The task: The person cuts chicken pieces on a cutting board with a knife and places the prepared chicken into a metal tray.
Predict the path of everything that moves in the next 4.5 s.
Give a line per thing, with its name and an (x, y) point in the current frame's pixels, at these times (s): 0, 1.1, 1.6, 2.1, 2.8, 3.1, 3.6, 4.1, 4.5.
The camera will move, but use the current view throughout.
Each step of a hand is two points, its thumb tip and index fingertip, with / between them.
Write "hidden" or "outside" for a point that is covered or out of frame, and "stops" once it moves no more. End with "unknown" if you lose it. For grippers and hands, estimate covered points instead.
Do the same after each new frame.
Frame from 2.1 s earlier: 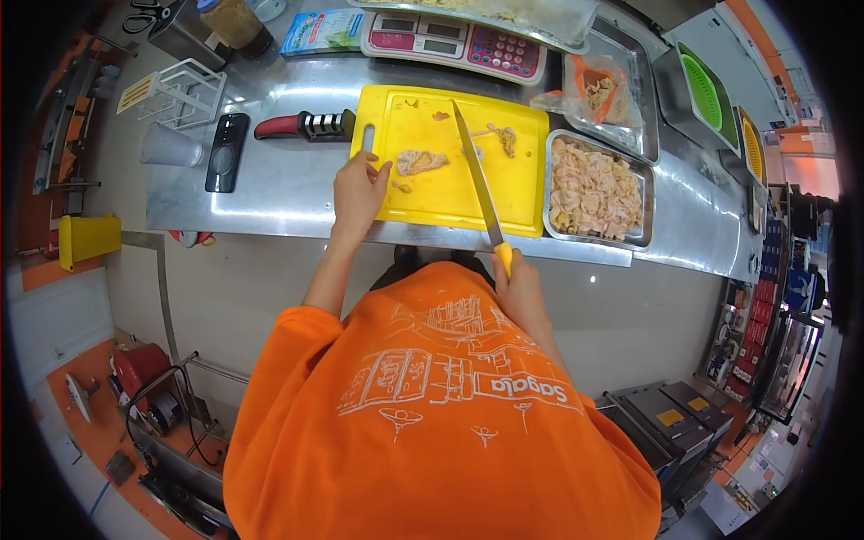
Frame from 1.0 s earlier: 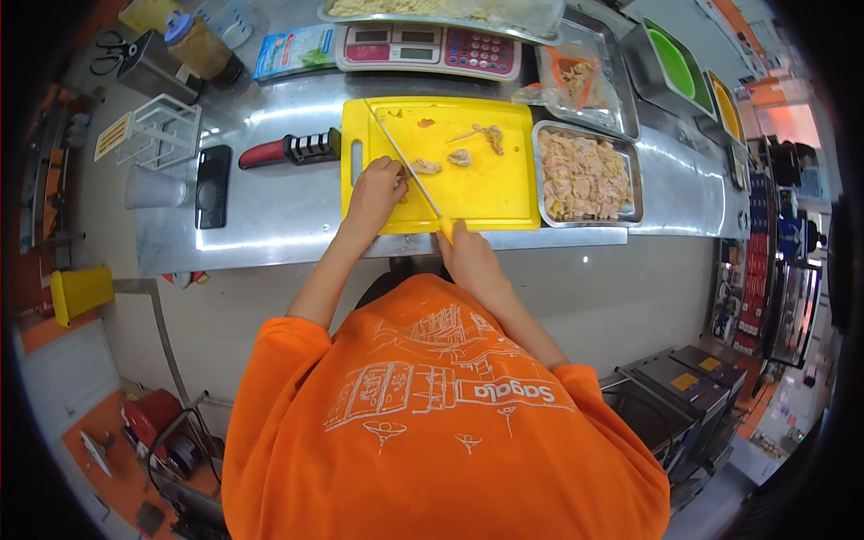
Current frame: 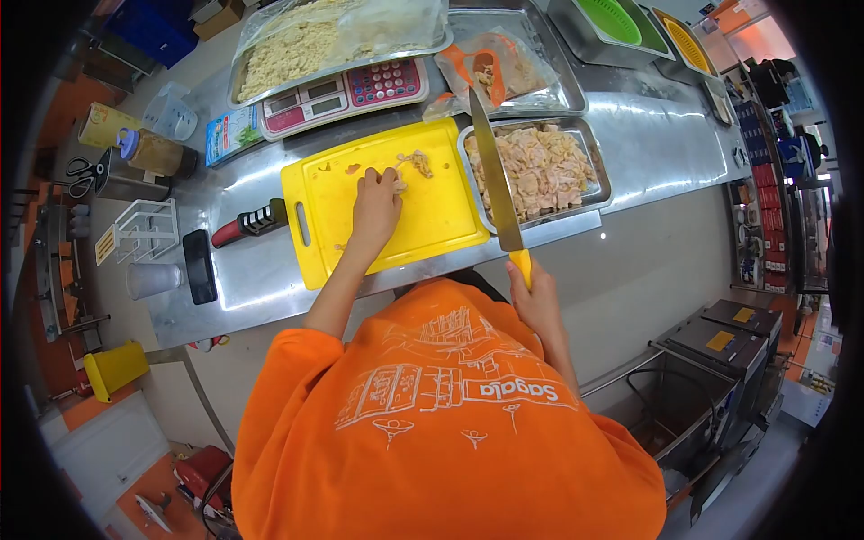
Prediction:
yellow-handled knife: (502, 200) (656, 188) (638, 171) (629, 176) (614, 177) (612, 179) (609, 175) (585, 165) (544, 164)
clear and orange plastic bag: (491, 73) (491, 73) (501, 67) (500, 72) (509, 74) (506, 75) (518, 71) (500, 73) (500, 73)
handful of raw chicken: (489, 70) (489, 70) (489, 70) (513, 89) (492, 87) (479, 96) (448, 90) (361, 138) (362, 201)
left hand: (394, 196)/(389, 180) (601, 154)/(601, 138) (494, 85)/(495, 77) (508, 77)/(511, 69) (499, 91)/(505, 85) (492, 97)/(498, 92) (483, 68)/(483, 70) (382, 132)/(384, 122) (370, 166)/(361, 147)
right hand: (509, 266)/(514, 267) (647, 226)/(640, 239) (636, 216)/(631, 225) (627, 220)/(622, 227) (616, 222)/(616, 228) (614, 224)/(612, 225) (608, 222)/(606, 230) (589, 215)/(588, 223) (556, 220)/(556, 227)

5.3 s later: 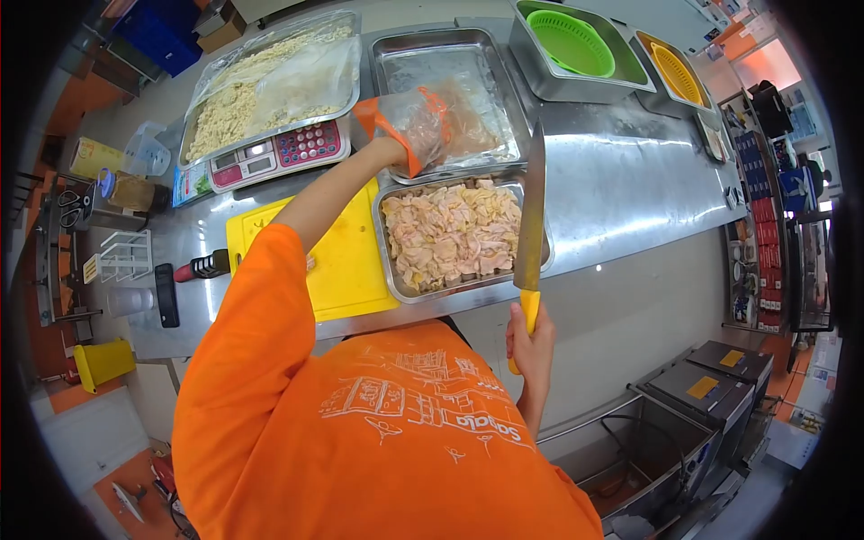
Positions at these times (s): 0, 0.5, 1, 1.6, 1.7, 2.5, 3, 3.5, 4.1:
yellow-handled knife: (531, 246) (508, 225) (429, 229) (356, 298) (348, 274) (336, 262) (361, 280) (384, 275) (375, 285)
handful of raw chicken: (286, 259) (286, 259) (286, 259) (286, 259) (286, 259) (287, 261) (267, 260) stops
raw chicken strip: hidden hidden hidden hidden hidden hidden (271, 244) (300, 241) (319, 257)
left hand: (421, 144)/(427, 139) (380, 136)/(382, 130) (271, 260)/(266, 247) (253, 299)/(242, 284) (266, 311)/(254, 294) (291, 272)/(285, 259) (260, 232)/(267, 234) (293, 227)/(296, 227) (318, 269)/(307, 255)
right hand: (514, 304)/(515, 314) (505, 282)/(502, 281) (439, 286)/(442, 289) (381, 341)/(398, 336) (373, 320)/(388, 314) (365, 317)/(380, 311) (373, 330)/(387, 333) (390, 327)/(405, 328) (388, 337)/(400, 333)

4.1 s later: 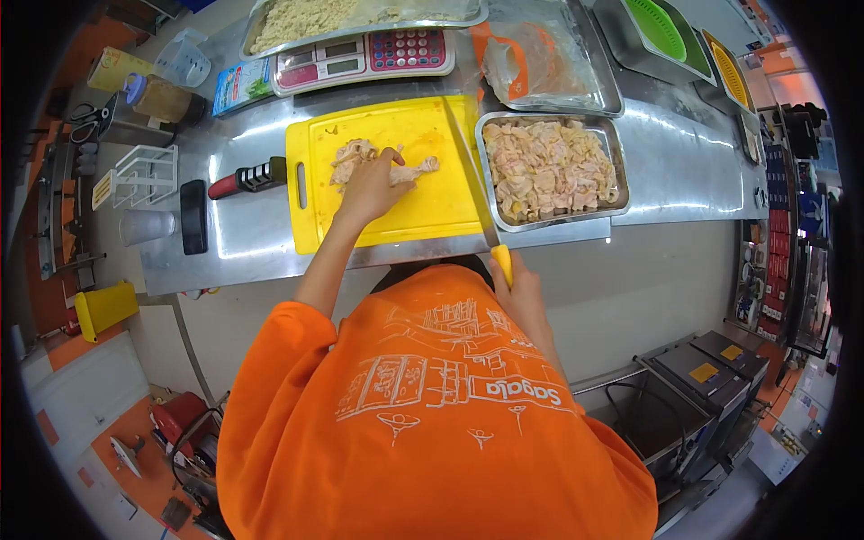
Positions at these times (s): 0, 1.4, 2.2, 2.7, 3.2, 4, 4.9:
yellow-handled knife: (481, 205) (421, 185) (466, 200) (439, 218) (418, 189) (471, 206) (437, 212)
left hand: (410, 182)/(396, 166) (390, 185)/(378, 190) (410, 177)/(404, 163) (406, 189)/(400, 177) (406, 194)/(402, 187) (403, 182)/(398, 180) (406, 182)/(402, 176)
right hand: (492, 261)/(499, 259) (444, 240)/(463, 239) (476, 255)/(489, 257) (456, 283)/(475, 284) (431, 245)/(450, 247) (474, 260)/(486, 266) (449, 274)/(467, 279)

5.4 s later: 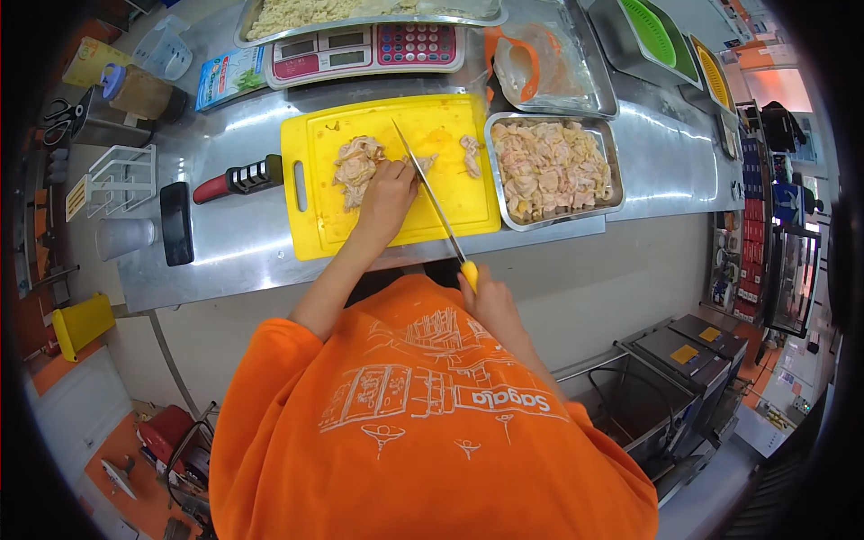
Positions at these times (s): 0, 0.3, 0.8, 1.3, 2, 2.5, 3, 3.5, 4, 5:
yellow-handled knife: (440, 213) (434, 204) (435, 204) (523, 195) (619, 214) (628, 214) (479, 162) (498, 179) (466, 211) (486, 210)
raw chicken strip: (420, 165) (422, 170) (416, 189) (444, 159) (556, 154) hidden hidden hidden hidden hidden
wide raw chicken strip: hidden hidden hidden hidden hidden hidden (356, 153) (460, 139) (440, 164) (443, 136)
left hand: (415, 183)/(412, 178) (405, 182)/(404, 178) (399, 200)/(398, 197) (442, 177)/(443, 163) (559, 169)/(557, 148) (544, 167)/(544, 153) (359, 158)/(346, 157) (452, 108)/(448, 107) (420, 173)/(414, 165) (450, 115)/(443, 120)
right hand: (459, 277)/(476, 280) (454, 266)/(468, 267) (455, 265)/(469, 267) (519, 266)/(518, 265) (603, 254)/(592, 266) (611, 255)/(601, 268) (501, 232)/(500, 231) (504, 246)/(504, 248) (486, 266)/(494, 266) (498, 271)/(505, 276)

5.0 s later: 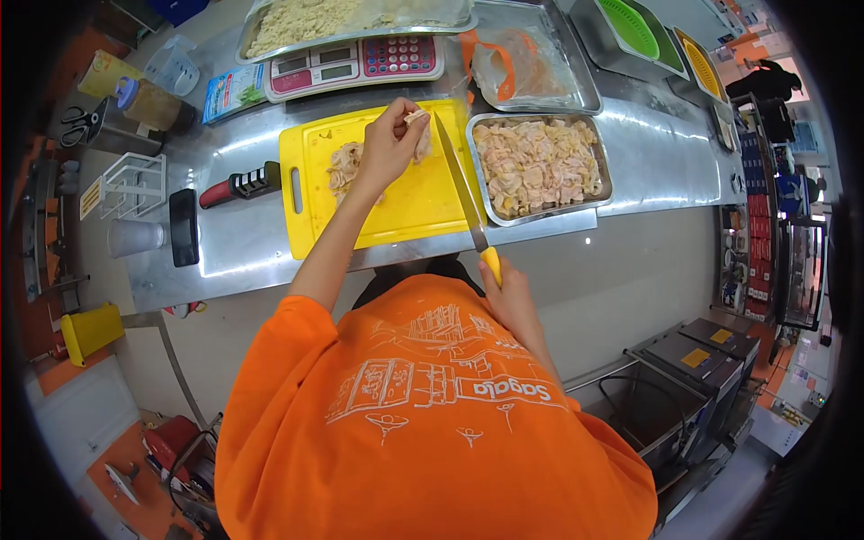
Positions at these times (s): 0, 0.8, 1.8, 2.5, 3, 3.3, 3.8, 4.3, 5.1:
yellow-handled knife: (468, 205) (465, 198) (469, 207) (447, 226) (441, 215) (439, 212) (472, 198) (452, 220) (428, 212)
wide raw chicken strip: (420, 135) (418, 179) (400, 180) (417, 170) (417, 172) (416, 172) (421, 154) (409, 176) (412, 172)
left hand: (425, 115)/(419, 120) (408, 213)/(396, 203) (361, 173)/(354, 173) (406, 184)/(399, 176) (404, 183)/(398, 179) (400, 183)/(395, 173) (404, 173)/(406, 165) (399, 188)/(391, 180) (400, 190)/(399, 184)
right hand: (482, 264)/(491, 270) (483, 260)/(489, 260) (487, 265)/(498, 271) (470, 284)/(488, 284) (466, 274)/(483, 275) (467, 271)/(484, 272) (486, 258)/(494, 265) (476, 274)/(490, 276) (450, 266)/(470, 266)

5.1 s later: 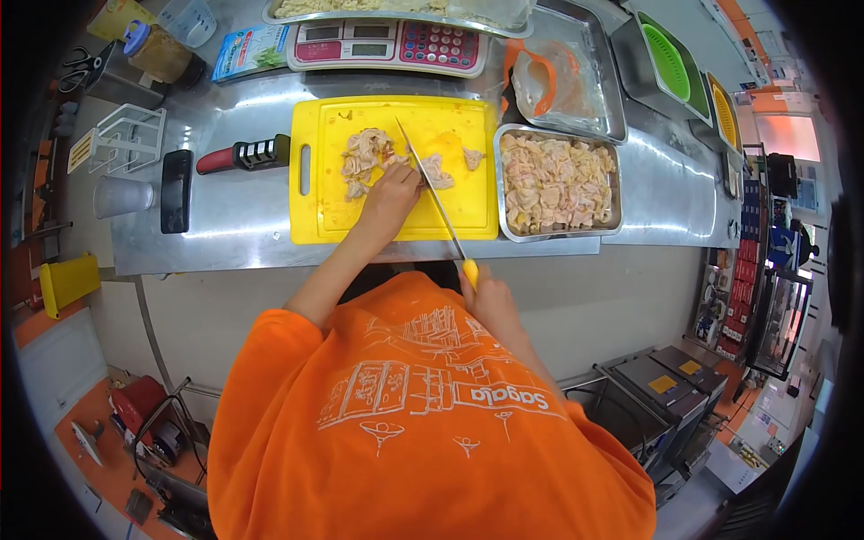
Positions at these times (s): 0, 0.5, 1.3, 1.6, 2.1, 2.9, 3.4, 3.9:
yellow-handled knife: (443, 216) (457, 228) (571, 221) (634, 242) (584, 224) (504, 184) (500, 192) (514, 201)
wide raw chicken strip: (433, 171) (426, 172) (474, 157) (619, 191) hidden hidden hidden hidden
raw chicken strip: hidden hidden hidden hidden hidden (396, 117) (421, 134) (452, 189)
left hand: (418, 188)/(418, 182) (412, 180)/(409, 172) (476, 165)/(476, 157) (620, 202)/(622, 186) (464, 164)/(461, 150) (389, 79)/(395, 89) (408, 127)/(410, 112) (420, 171)/(427, 169)
right hand: (458, 274)/(476, 277) (475, 289)/(483, 287) (558, 271)/(550, 276) (613, 278)/(600, 288) (569, 269)/(558, 279) (507, 244)/(508, 242) (507, 254)/(509, 255) (516, 264)/(519, 268)

